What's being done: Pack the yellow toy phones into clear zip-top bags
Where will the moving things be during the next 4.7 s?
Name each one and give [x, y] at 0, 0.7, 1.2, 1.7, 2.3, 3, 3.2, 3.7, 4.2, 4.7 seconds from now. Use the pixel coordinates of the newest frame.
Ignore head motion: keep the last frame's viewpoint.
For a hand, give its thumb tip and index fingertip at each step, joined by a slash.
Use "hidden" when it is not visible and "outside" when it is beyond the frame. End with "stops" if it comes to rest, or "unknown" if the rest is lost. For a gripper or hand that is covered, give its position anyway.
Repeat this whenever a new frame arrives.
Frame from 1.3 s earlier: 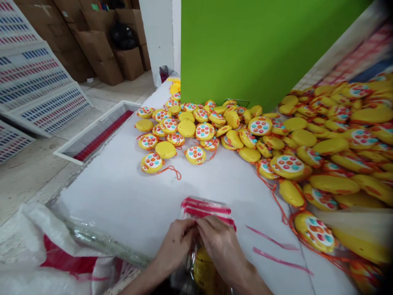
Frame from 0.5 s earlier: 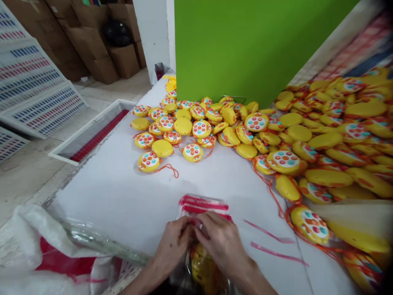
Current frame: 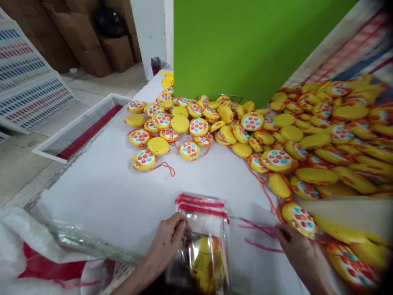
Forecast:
yellow toy phone: [207, 262] [208, 260] [210, 260] [46, 92] hidden hidden hidden hidden hidden hidden
clear zip-top bag: [201, 256] [202, 254] [205, 254] [44, 92] hidden hidden hidden hidden hidden hidden
yellow toy phone: [189, 150] [189, 150] [189, 150] [189, 150] [201, 175] [213, 209] [243, 187] [218, 207] [221, 212] [215, 224]
clear zip-top bag: hidden hidden hidden [201, 230] [201, 230] [201, 230] [201, 230] [201, 230] [206, 239] [206, 248]
pink peel-off strip: [253, 223] [221, 200] stops
left hand: [187, 221]/[190, 230] [187, 223]/[187, 226] [189, 233]/[181, 237] [113, 180]/[114, 171] [198, 227]/[204, 217] [196, 224]/[198, 207] [200, 232]/[207, 221] [202, 228]/[208, 219] [198, 230]/[204, 229] [207, 233]/[211, 224]
right hand: [274, 229]/[275, 231] [222, 229]/[221, 230] [231, 230]/[227, 231] [216, 176]/[216, 161] [199, 178]/[197, 168] [219, 209]/[218, 197] [254, 182]/[247, 178] [227, 202]/[220, 194] [231, 210]/[223, 206] [227, 231]/[216, 209]

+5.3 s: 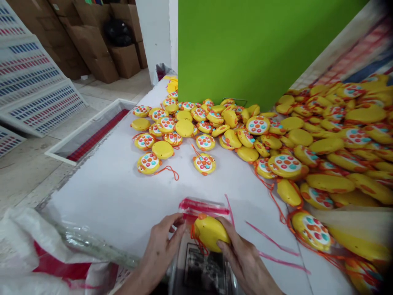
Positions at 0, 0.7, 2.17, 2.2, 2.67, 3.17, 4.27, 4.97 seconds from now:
yellow toy phone: [211, 233] [207, 275] [210, 271] [210, 271] [210, 272] [86, 123] hidden hidden
clear zip-top bag: [201, 261] [208, 267] [210, 262] [210, 262] [210, 266] [74, 115] hidden hidden
yellow toy phone: [204, 163] [204, 163] [204, 163] [204, 163] [204, 163] [203, 165] [208, 199] [208, 211]
left hand: [183, 225]/[186, 219] [195, 227]/[199, 233] [191, 230]/[188, 234] [190, 230]/[187, 232] [187, 241]/[178, 245] [166, 225]/[171, 219] [200, 204]/[201, 190] [198, 212]/[210, 203]
right hand: [222, 243]/[216, 216] [208, 233]/[203, 235] [226, 238]/[230, 243] [227, 238]/[231, 243] [239, 219]/[231, 220] [205, 177]/[200, 156] [213, 210]/[211, 194] [208, 215]/[205, 206]

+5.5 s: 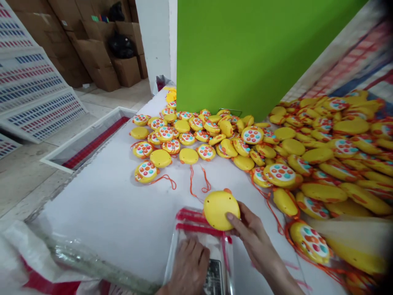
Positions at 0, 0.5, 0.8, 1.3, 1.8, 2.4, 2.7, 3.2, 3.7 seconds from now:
yellow toy phone: [222, 210] [226, 232] [224, 260] [207, 234] [207, 247] [202, 294] [200, 294] [205, 290] [206, 291]
clear zip-top bag: [203, 262] [206, 270] [204, 274] [206, 283] [197, 285] [200, 292] [197, 293] [202, 280] [206, 281]
pink peel-off strip: hidden hidden hidden hidden hidden hidden hidden [264, 235] [244, 233]
left hand: [206, 258]/[210, 253] [203, 251]/[207, 254] [197, 251]/[207, 241] [204, 258]/[205, 262] [188, 238]/[193, 242] [191, 244]/[195, 251] [192, 242]/[199, 253] [187, 241]/[189, 247] [188, 241]/[189, 248]
right hand: [229, 212]/[225, 201] [229, 235]/[230, 220] [231, 263]/[223, 243] [215, 242]/[212, 222] [220, 251]/[213, 228] [200, 242]/[195, 247] [198, 237]/[195, 242] [278, 240]/[280, 245] [220, 250]/[221, 250]

